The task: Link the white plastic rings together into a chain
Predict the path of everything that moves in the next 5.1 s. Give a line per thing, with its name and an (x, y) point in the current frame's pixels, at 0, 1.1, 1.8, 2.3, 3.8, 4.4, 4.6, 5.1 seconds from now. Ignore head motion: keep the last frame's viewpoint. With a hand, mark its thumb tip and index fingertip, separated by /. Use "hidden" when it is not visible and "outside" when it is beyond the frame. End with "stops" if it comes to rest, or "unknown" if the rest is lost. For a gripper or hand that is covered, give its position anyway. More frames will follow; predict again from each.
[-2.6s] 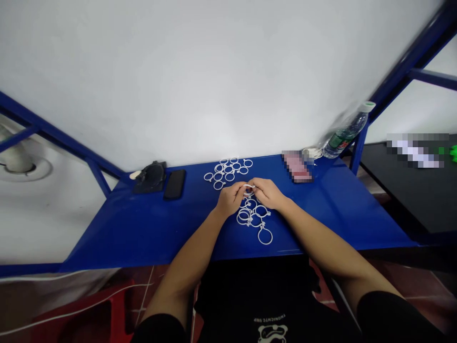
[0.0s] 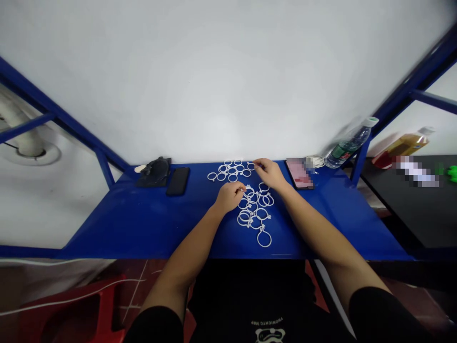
white plastic ring: (251, 166) (251, 192) (251, 193) (249, 192) hidden hidden hidden hidden
white plastic ring: (212, 176) (212, 176) (212, 176) (214, 177) (230, 179) (236, 185) (233, 185) (244, 191)
left hand: (238, 190)/(245, 191) (248, 191)/(250, 192) (251, 195)/(252, 189) (217, 177)/(214, 171) (232, 178)/(233, 174) (231, 185)/(237, 183) (230, 184)/(238, 185) (247, 190)/(249, 189)
right hand: (255, 166)/(251, 163) (254, 193)/(253, 193) (257, 196)/(253, 197) (258, 192)/(254, 193) (264, 194)/(255, 196) (258, 194)/(249, 191) (257, 194)/(250, 192) (259, 189)/(254, 189)

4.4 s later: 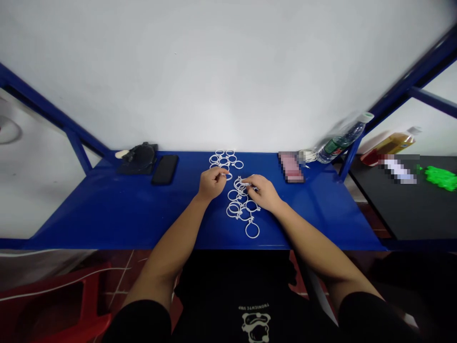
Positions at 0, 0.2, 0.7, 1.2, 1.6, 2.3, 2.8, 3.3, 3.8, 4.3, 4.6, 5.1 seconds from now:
white plastic ring: (226, 176) (224, 176) (235, 182) (228, 186) (228, 186) (228, 186) (228, 186) (228, 186) hidden hidden hidden hidden
white plastic ring: (213, 167) (213, 167) (213, 167) (214, 168) (217, 167) (219, 165) (219, 168) (219, 173) (228, 173) (238, 182) hidden hidden
white plastic ring: (239, 165) (239, 165) (239, 165) (239, 165) (239, 165) (239, 165) (239, 165) (239, 165) (239, 165) (238, 164) (241, 166) (267, 167)
left hand: (222, 175)/(229, 174) (220, 174)/(229, 176) (238, 182)/(240, 181) (220, 173)/(219, 170) (220, 167)/(220, 168) (222, 167)/(219, 158) (221, 168)/(223, 165) (219, 173)/(224, 173) (228, 176)/(234, 171) (238, 182)/(244, 179) (241, 186)/(246, 185) (243, 190)/(250, 179)
right hand: (249, 186)/(240, 182) (248, 186)/(241, 183) (250, 181)/(245, 180) (252, 177)/(248, 176) (250, 179)/(246, 178) (249, 181)/(245, 180) (248, 181)/(244, 180) (248, 181)/(245, 180) (249, 180)/(245, 179) (239, 165)/(235, 161) (242, 168)/(238, 166) (270, 163)/(272, 160)

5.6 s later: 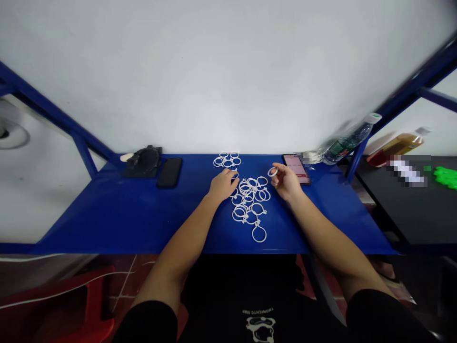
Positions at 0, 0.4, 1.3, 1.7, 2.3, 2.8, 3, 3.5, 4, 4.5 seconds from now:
white plastic ring: (273, 171) (269, 171) (255, 175) hidden hidden hidden hidden hidden hidden hidden
white plastic ring: (236, 161) (236, 161) (236, 161) (232, 162) (239, 169) (237, 172) (238, 172) (260, 172) (265, 173) (264, 171)
white plastic ring: (228, 164) (228, 164) (228, 164) (228, 164) (236, 169) (232, 172) stops
left hand: (236, 179)/(237, 175) (235, 179)/(230, 173) (231, 178)/(236, 174) (231, 181)/(239, 183) (239, 178)/(241, 177) (234, 177)/(234, 165) (233, 176)/(233, 168) (237, 176)/(233, 171) stops
right hand: (276, 166)/(275, 164) (277, 171)/(274, 165) (263, 172)/(256, 168) (231, 165)/(228, 159) (242, 171)/(237, 169) (237, 175)/(232, 175) (235, 172)/(230, 172) (260, 176)/(256, 161) (267, 170)/(262, 167) (269, 173)/(262, 174)

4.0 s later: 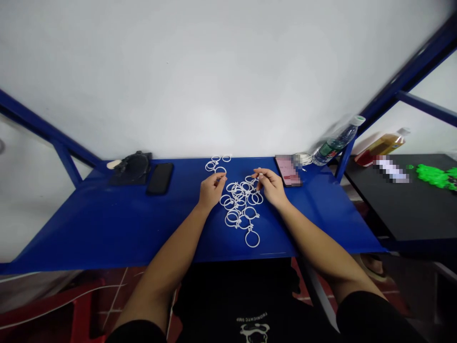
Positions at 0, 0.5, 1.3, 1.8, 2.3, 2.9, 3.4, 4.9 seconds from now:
white plastic ring: (257, 176) (257, 174) (254, 179) (248, 183) hidden hidden hidden hidden
white plastic ring: (221, 172) (223, 174) (221, 172) (222, 174) (223, 174) (225, 174) (223, 173) (232, 181)
left hand: (225, 177)/(226, 174) (224, 181)/(227, 177) (222, 182)/(225, 180) (222, 184)/(224, 182) (225, 184)/(228, 179) (226, 185)/(230, 180) (225, 182)/(229, 175) (234, 186)/(238, 184)
right hand: (259, 173)/(254, 171) (261, 177)/(254, 178) (262, 182)/(253, 183) (257, 187)/(245, 182) (253, 187)/(244, 185) (252, 188)/(243, 187) (251, 188)/(243, 187) (245, 190)/(239, 187)

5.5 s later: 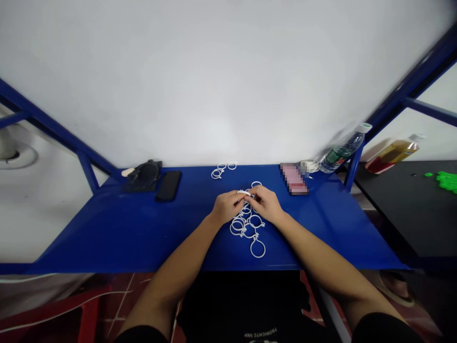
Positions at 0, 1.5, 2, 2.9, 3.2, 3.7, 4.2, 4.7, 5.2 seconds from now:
white plastic ring: (221, 167) (222, 166) (235, 175) (251, 189) (251, 189) (256, 191) hidden hidden hidden
white plastic ring: (216, 174) (216, 174) (216, 174) (216, 174) (216, 174) (216, 174) (216, 182) (225, 184) (253, 190)
left hand: (243, 197)/(248, 196) (230, 178)/(226, 167) (237, 183)/(236, 177) (251, 190)/(252, 191) (251, 191)/(253, 192) (254, 196)/(261, 193) (214, 180)/(219, 173) (225, 183)/(229, 176) (252, 194)/(256, 192)
right hand: (246, 197)/(247, 196) (259, 197)/(251, 197) (255, 197)/(249, 197) (255, 194)/(249, 189) (258, 195)/(248, 188) (265, 193)/(253, 191) (259, 194)/(248, 189) stops

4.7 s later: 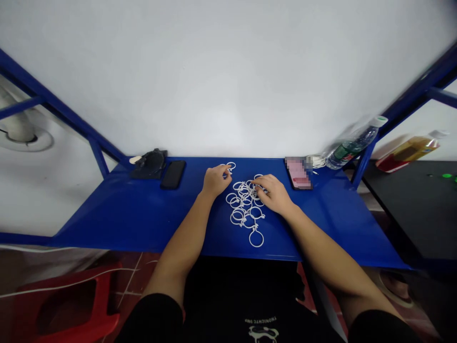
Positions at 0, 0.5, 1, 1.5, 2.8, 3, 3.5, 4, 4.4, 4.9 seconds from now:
white plastic ring: (227, 174) (253, 180) (252, 182) (254, 186) hidden hidden hidden hidden hidden hidden
white plastic ring: (222, 168) (222, 168) (222, 168) (222, 168) hidden hidden (232, 178) (231, 179) (247, 174) (254, 187)
white plastic ring: (231, 166) (231, 166) (231, 166) (231, 166) (232, 171) (232, 172) (240, 174) stops
left hand: (227, 175)/(232, 168) (254, 186)/(258, 185) (253, 186)/(257, 187) (255, 186)/(253, 183) (233, 176)/(231, 176) (237, 175)/(231, 176) (233, 176)/(233, 178) (230, 177)/(232, 173) (244, 179)/(246, 182) (250, 188)/(255, 186)
right hand: (257, 187)/(249, 183) (258, 185)/(250, 182) (257, 187)/(249, 184) (262, 188)/(252, 186) (256, 188)/(248, 185) (255, 188)/(249, 185) (255, 188)/(249, 186) (256, 188)/(249, 186) (255, 188)/(252, 172) (255, 187)/(253, 188)

